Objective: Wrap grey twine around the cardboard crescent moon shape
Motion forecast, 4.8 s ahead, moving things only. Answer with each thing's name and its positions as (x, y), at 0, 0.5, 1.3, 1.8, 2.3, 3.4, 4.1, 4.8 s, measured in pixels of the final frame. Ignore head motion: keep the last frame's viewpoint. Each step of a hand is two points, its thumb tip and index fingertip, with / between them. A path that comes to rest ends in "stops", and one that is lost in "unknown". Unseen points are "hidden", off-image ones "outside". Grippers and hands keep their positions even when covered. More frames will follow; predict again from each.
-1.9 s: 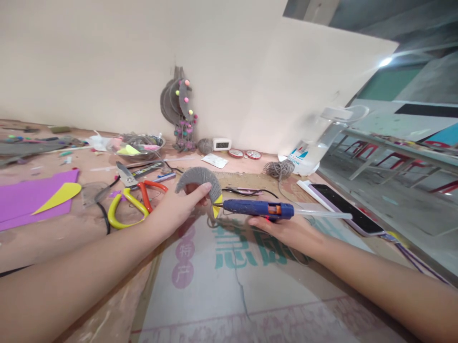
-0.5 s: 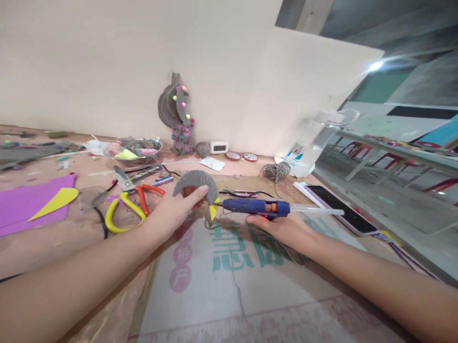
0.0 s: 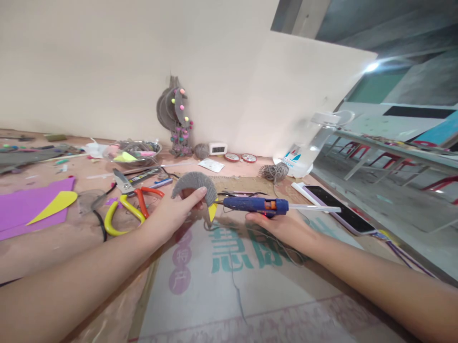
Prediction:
twine-wrapped yellow cardboard crescent: (203, 184) (203, 184) (205, 184) (207, 184) hidden (206, 187) (208, 188) (211, 190)
blue hot glue gun: (257, 205) (257, 202) (277, 172) (234, 148) (229, 157) (233, 158) stops
right hand: (246, 215)/(249, 213) (247, 212)/(252, 216) (264, 183)/(259, 196) (229, 156)/(234, 157) (232, 163)/(238, 157) (234, 200)/(230, 198) (227, 216)/(224, 211) (227, 213)/(224, 218)

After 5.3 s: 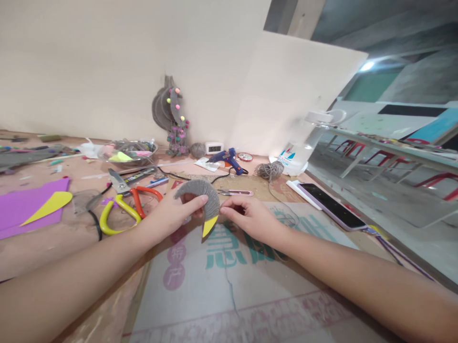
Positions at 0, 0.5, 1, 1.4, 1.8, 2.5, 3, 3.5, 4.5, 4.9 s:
small pink thread snips: (237, 192) (237, 192) (237, 192) (237, 192) (237, 192) (234, 190) (229, 223) (226, 217) (240, 190) (249, 191)
right hand: (221, 208)/(219, 215) (231, 199)/(228, 194) (219, 216)/(222, 207) (220, 215)/(220, 212) (224, 211)/(221, 205) (240, 190)/(234, 189) (227, 222)/(230, 227) (225, 218)/(230, 222) (237, 188)/(230, 188) (223, 201)/(224, 208)

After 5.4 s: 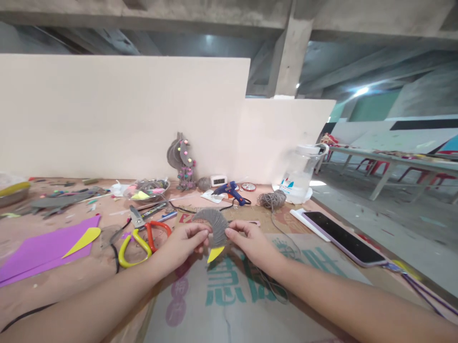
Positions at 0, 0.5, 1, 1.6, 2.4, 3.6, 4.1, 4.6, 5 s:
left hand: (212, 232)/(212, 236) (211, 233)/(210, 242) (210, 231)/(205, 242) (207, 225)/(207, 234) (206, 228)/(203, 236) (209, 229)/(205, 240) (208, 228)/(203, 236) (208, 229)/(203, 242) (208, 228)/(203, 240)
right hand: (225, 230)/(224, 237) (223, 232)/(222, 239) (221, 234)/(222, 241) (224, 231)/(224, 237) (223, 232)/(220, 240) (222, 235)/(222, 242) (219, 246)/(220, 247) (219, 244)/(221, 246) (220, 241)/(219, 243)

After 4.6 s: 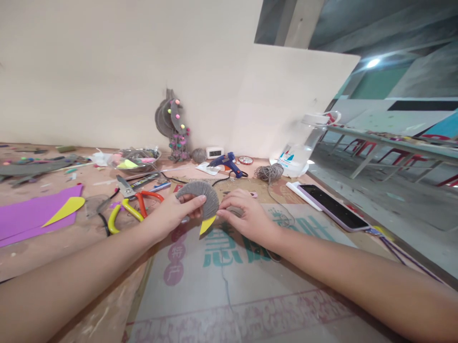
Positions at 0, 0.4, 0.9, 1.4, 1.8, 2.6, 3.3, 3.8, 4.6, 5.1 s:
small pink thread snips: (245, 194) (245, 194) (245, 194) (245, 194) (245, 194) (245, 194) (245, 194) (245, 194) (229, 203) (226, 205)
right hand: (217, 212)/(220, 214) (219, 209)/(218, 212) (231, 195)/(230, 200) (225, 200)/(229, 205) (224, 202)/(222, 202) (230, 191)/(225, 196) (225, 198)/(223, 200) (234, 189)/(229, 182) (231, 208)/(222, 193) (229, 209)/(223, 201)

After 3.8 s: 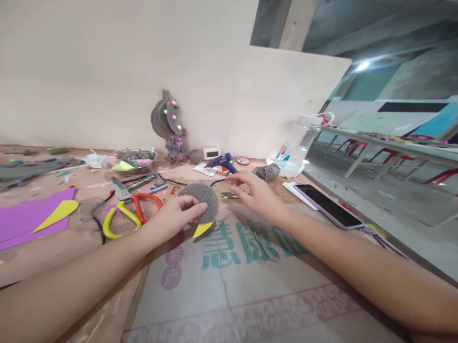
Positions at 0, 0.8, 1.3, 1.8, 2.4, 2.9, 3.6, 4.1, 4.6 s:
small pink thread snips: (233, 195) (227, 205) (224, 207) (224, 207) (227, 203) (223, 206) (225, 204) (222, 207) (222, 207)
right hand: (232, 190)/(227, 183) (229, 209)/(220, 194) (227, 210)/(220, 203) (227, 210)/(220, 203) (229, 205)/(223, 200) (226, 210)/(221, 203) (228, 206)/(221, 201) (226, 209)/(221, 203) (224, 211)/(222, 204)

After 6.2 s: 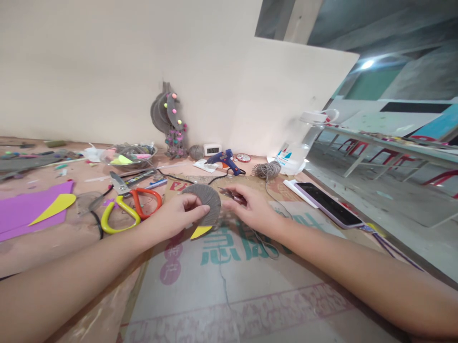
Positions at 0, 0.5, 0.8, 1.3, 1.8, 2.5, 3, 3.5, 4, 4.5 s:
small pink thread snips: (230, 194) (233, 196) (232, 195) (221, 205) (221, 205) (220, 206) (232, 200) stops
left hand: (209, 206)/(200, 218) (209, 202)/(204, 218) (210, 210)/(204, 217) (209, 212)/(205, 217) (209, 212)/(205, 217) (210, 211)/(206, 216) (208, 206)/(204, 216) (204, 193)/(204, 210) (204, 198)/(201, 213) (206, 202)/(200, 215)
right hand: (224, 200)/(221, 193) (221, 201)/(225, 209) (224, 198)/(223, 197) (221, 209)/(220, 201) (222, 209)/(221, 203) (223, 208)/(221, 202) (221, 203)/(223, 209) (221, 205)/(220, 212) (219, 209)/(222, 216) (220, 210)/(220, 202)

